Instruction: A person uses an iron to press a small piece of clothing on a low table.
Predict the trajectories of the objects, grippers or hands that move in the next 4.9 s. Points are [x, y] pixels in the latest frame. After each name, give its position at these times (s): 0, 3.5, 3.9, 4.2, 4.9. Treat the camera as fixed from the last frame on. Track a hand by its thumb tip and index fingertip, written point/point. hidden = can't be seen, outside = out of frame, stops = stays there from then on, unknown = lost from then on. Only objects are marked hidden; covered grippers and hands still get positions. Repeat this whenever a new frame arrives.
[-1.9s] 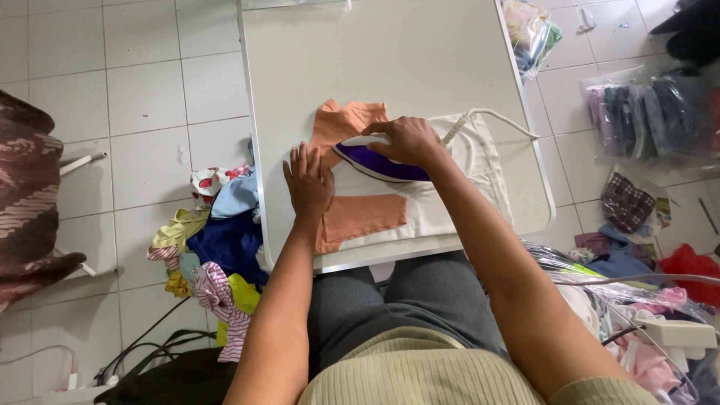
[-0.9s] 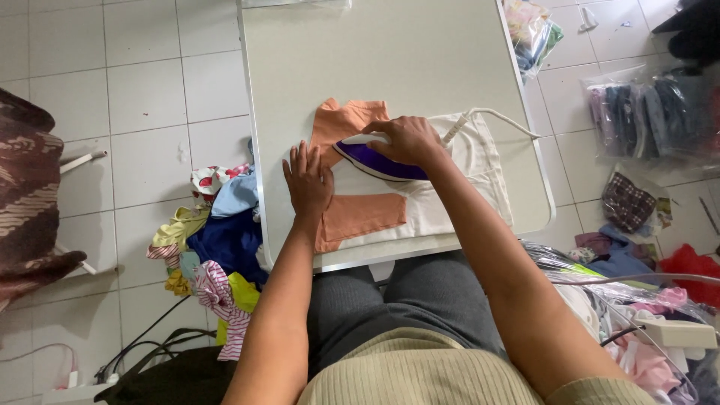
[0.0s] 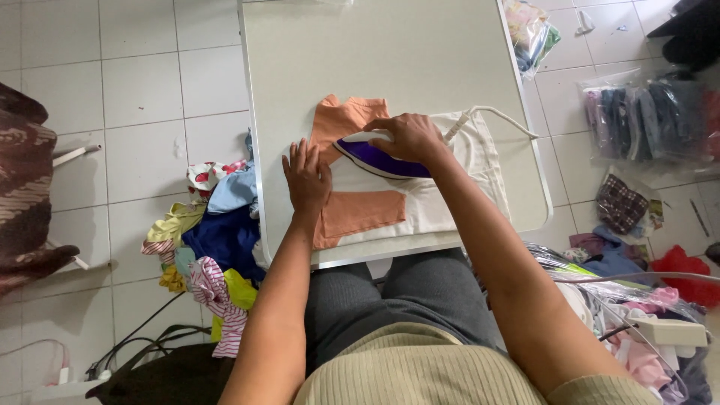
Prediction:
purple and white iron: [394, 154] hidden [402, 132] [406, 133] [476, 134]
left hand: [323, 162]/[318, 144] [337, 160]/[320, 136] [338, 164]/[318, 138] [337, 167]/[318, 139] [335, 170]/[316, 143]

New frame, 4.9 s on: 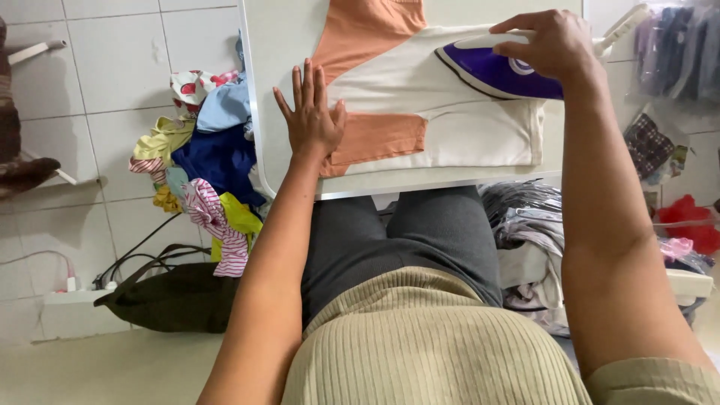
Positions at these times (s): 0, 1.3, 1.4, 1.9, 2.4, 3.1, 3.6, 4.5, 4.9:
purple and white iron: [515, 66] [503, 71] stops
right hand: [500, 48]/[501, 23] [482, 53]/[487, 39] [483, 52]/[488, 40] [484, 56]/[486, 42] [483, 57]/[487, 44] [482, 59]/[489, 44] stops

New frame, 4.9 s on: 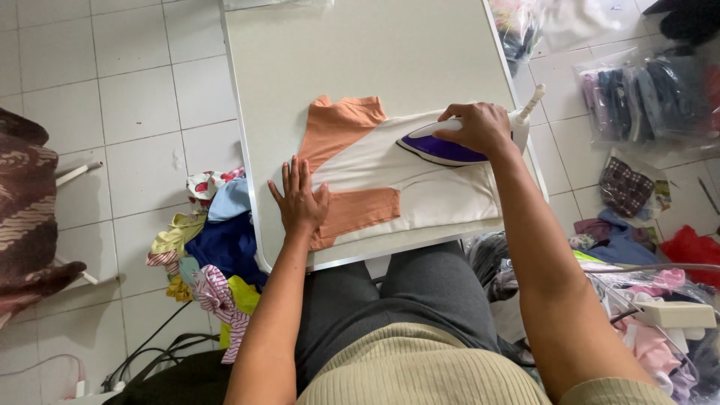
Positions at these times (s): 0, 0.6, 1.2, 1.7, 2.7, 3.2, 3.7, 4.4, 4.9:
left hand: [325, 187]/[305, 162] [324, 187]/[305, 162] [324, 187]/[305, 162] [324, 187]/[304, 162] [324, 187]/[304, 162] [324, 187]/[304, 162] [324, 187]/[304, 162] [324, 187]/[305, 162] [410, 301]/[416, 273]

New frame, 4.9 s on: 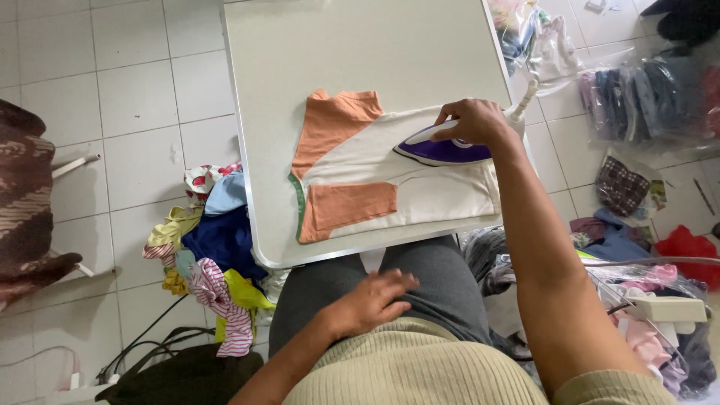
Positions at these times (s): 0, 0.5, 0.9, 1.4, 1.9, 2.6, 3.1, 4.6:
left hand: [404, 297]/[410, 270] [412, 332]/[416, 329] [414, 303]/[407, 300] [366, 219]/[363, 211] [341, 189]/[332, 167] stops

